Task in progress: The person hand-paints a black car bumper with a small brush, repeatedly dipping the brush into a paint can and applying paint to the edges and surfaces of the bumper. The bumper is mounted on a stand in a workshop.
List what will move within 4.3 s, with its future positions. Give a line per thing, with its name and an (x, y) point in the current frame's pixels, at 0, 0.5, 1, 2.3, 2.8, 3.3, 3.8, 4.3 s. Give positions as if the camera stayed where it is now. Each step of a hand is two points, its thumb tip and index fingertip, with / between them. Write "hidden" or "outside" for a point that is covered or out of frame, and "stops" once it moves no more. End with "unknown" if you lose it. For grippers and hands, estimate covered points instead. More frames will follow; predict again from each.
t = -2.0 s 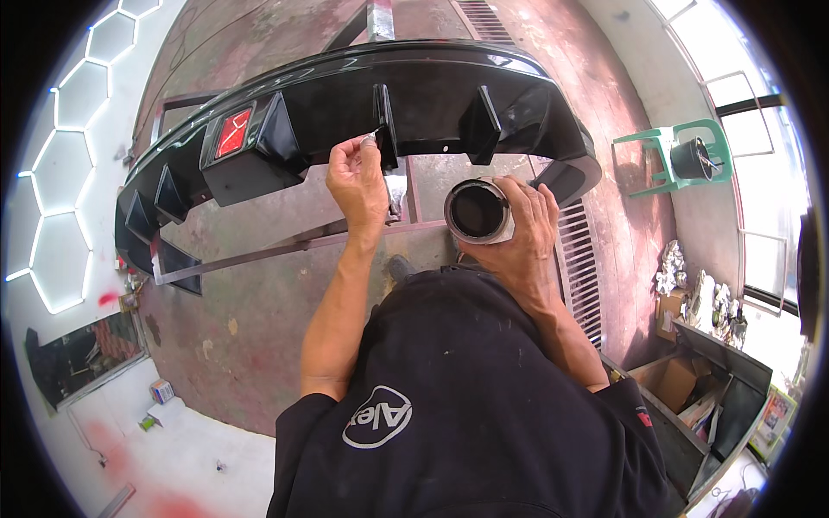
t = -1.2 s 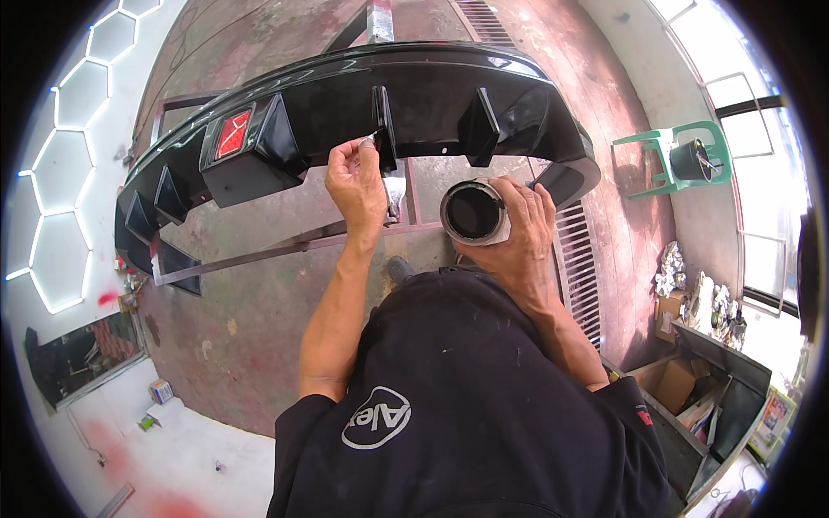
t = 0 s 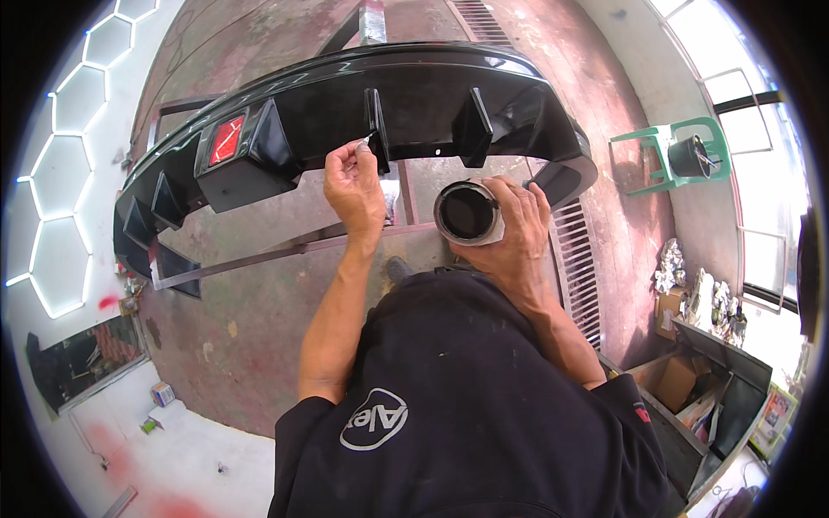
open can of black paint: (468, 214) (465, 213) (488, 214) (335, 311) (271, 344) (220, 321) (199, 279) (205, 271)
small touch-up paint brush: (367, 139) (361, 143) (381, 190) hidden (262, 373) (198, 351) (163, 295) (167, 210)
left hand: (363, 146)/(361, 146) (357, 148)/(356, 147) (374, 197)/(374, 192) (339, 342)/(331, 335) (262, 385)/(257, 381) (197, 359)/(197, 354) (160, 303)/(162, 298) (164, 215)/(167, 212)
right hand: (457, 238)/(483, 181) (454, 238)/(480, 183) (474, 241)/(504, 187) (352, 315)/(312, 299) (294, 358)/(248, 327) (238, 339)/(204, 308) (209, 297)/(186, 261) (205, 285)/(202, 250)

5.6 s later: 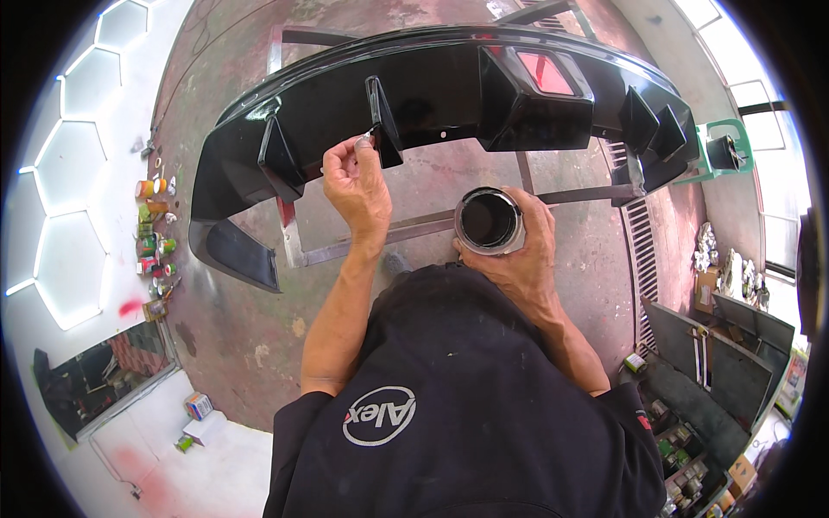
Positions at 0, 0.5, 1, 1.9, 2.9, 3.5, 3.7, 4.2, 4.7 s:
open can of black paint: (490, 220) (488, 220) (488, 220) (489, 226) (472, 223) (452, 225) (459, 221) (476, 220) (475, 218)
small touch-up paint brush: (368, 135) (369, 134) (368, 135) (367, 138) (429, 225) (447, 241) (427, 237) (362, 137) (366, 134)
left hand: (360, 140)/(360, 140) (362, 139)/(360, 139) (361, 141)/(360, 140) (361, 144)/(360, 143) (415, 235)/(415, 225) (428, 258)/(431, 243) (411, 249)/(414, 238) (355, 141)/(356, 141) (358, 138)/(358, 138)
right hand: (464, 244)/(503, 190) (465, 245)/(502, 191) (464, 245)/(501, 189) (465, 251)/(502, 194) (461, 250)/(487, 190) (446, 242)/(467, 192) (450, 240)/(474, 187) (465, 243)/(490, 187) (461, 242)/(489, 185)

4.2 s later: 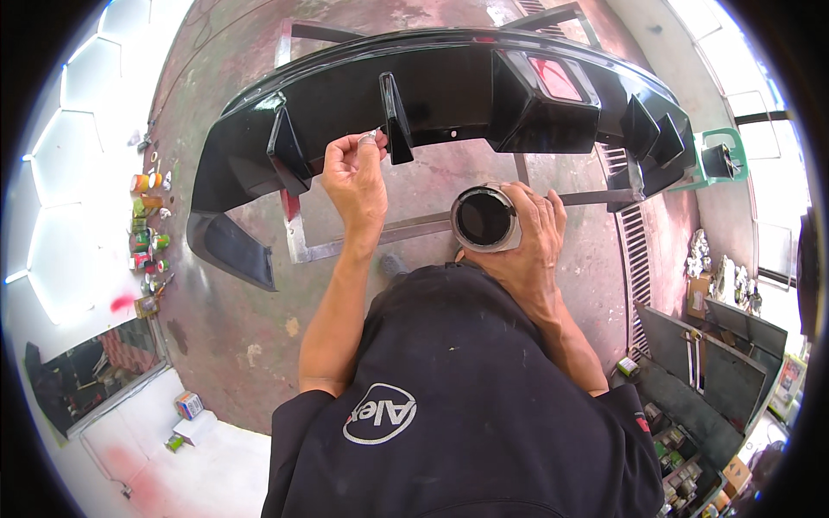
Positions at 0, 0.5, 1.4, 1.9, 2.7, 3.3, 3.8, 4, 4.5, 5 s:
open can of black paint: (486, 219) (484, 216) (484, 217) (486, 218) (482, 218) (479, 218) (441, 224) (427, 229) (426, 226) (434, 232)
small touch-up paint brush: (373, 132) (377, 129) (378, 130) (379, 130) (378, 130) (375, 135) (430, 237) (418, 241) (388, 253) (280, 179)
left hand: (367, 136)/(366, 136) (369, 133)/(369, 133) (370, 133)/(370, 134) (373, 136)/(372, 136) (372, 136)/(371, 136) (369, 142)/(366, 140) (419, 255)/(419, 240) (415, 261)/(414, 244) (376, 264)/(373, 252) (275, 187)/(276, 184)
right hand: (472, 241)/(501, 186) (469, 240)/(500, 184) (468, 242)/(500, 185) (470, 242)/(503, 184) (467, 242)/(499, 184) (466, 242)/(495, 185) (440, 237)/(453, 191) (432, 237)/(438, 198) (422, 244)/(433, 189) (420, 254)/(439, 198)

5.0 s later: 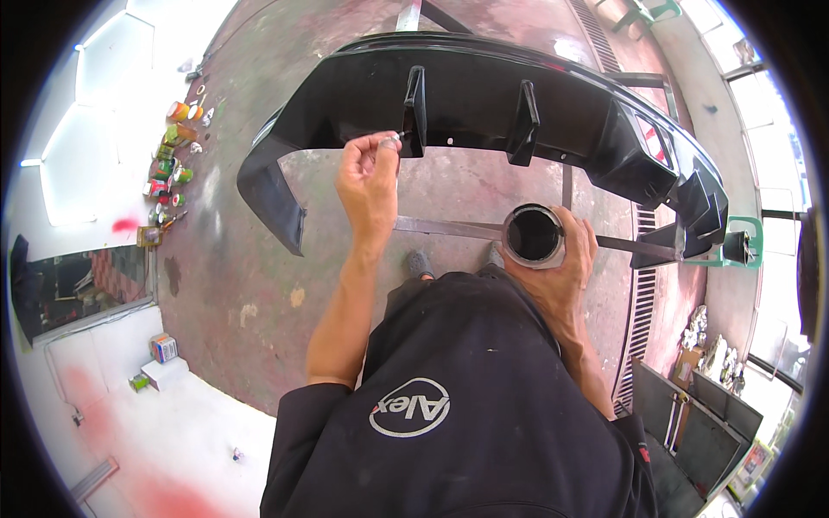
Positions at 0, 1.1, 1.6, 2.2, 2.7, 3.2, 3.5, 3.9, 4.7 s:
small touch-up paint brush: (398, 135) (395, 110) stops
left hand: (390, 141)/(390, 139) (390, 112)/(387, 114) (387, 112)/(385, 115) (386, 112)/(385, 116) (393, 116)/(388, 118) (395, 115)/(390, 118) (396, 116)/(391, 118) (392, 114)/(387, 117) (387, 113)/(384, 116)

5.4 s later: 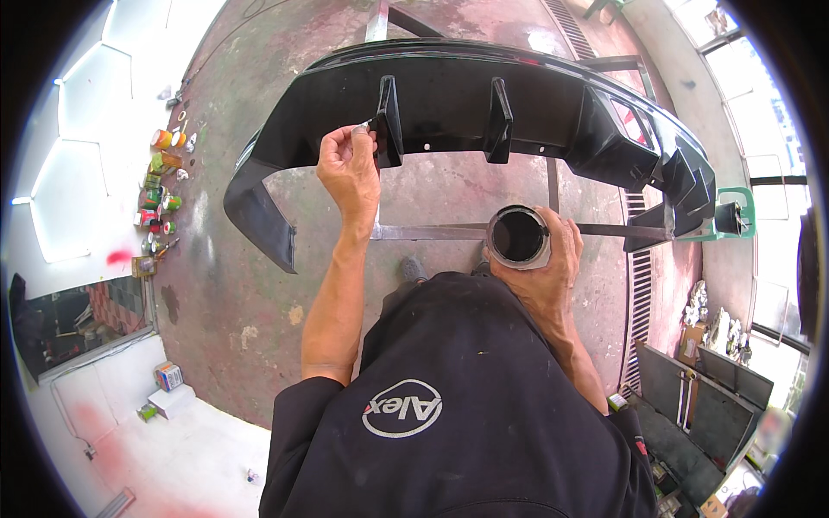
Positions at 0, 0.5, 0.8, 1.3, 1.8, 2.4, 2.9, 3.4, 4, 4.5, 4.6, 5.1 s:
open can of black paint: (515, 235) (511, 234) (492, 234) (488, 234) (512, 230) (513, 230) (513, 231) (512, 232) (515, 233) (521, 231) (522, 232) (501, 240)
small touch-up paint brush: (367, 123) (405, 180) (474, 246) (419, 194) (372, 153) (366, 127) (365, 128) (367, 128) (371, 128) (329, 134) (293, 153) (261, 165)
left hand: (360, 126)/(358, 129) (395, 185)/(392, 183) (457, 251)/(466, 245) (468, 258)/(472, 244) (360, 156)/(362, 153) (361, 128)/(359, 131) (360, 129)/(359, 130) (361, 129)/(359, 131) (363, 130)/(361, 132) (325, 140)/(325, 142) (290, 160)/(291, 160) (259, 168)/(262, 169)

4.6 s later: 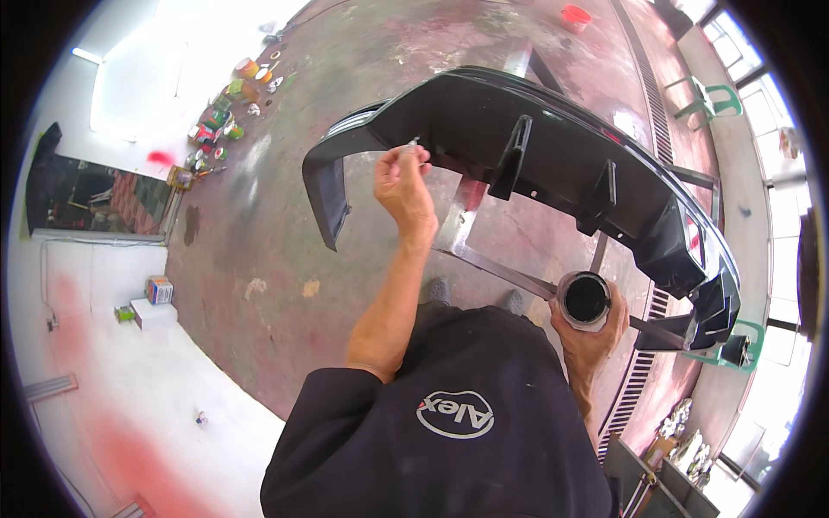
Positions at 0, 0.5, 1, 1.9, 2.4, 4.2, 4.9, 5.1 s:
open can of black paint: (584, 300) (567, 301) (555, 307) (493, 284) (504, 287) (455, 290) (461, 287) (461, 287)
small touch-up paint brush: (413, 142) (366, 137) (368, 136) (479, 290) (488, 293) (368, 141) stops
left hand: (409, 147)/(408, 147) (364, 139)/(365, 141) (364, 137)/(368, 140) (461, 292)/(471, 286) (472, 302)/(477, 295) (363, 144)/(364, 146) stops
right hand: (557, 305)/(607, 280) (540, 308)/(588, 279) (528, 316)/(579, 286) (480, 297)/(517, 260) (491, 298)/(525, 264) (432, 295)/(481, 270) (436, 292)/(488, 267) (435, 293)/(488, 267)

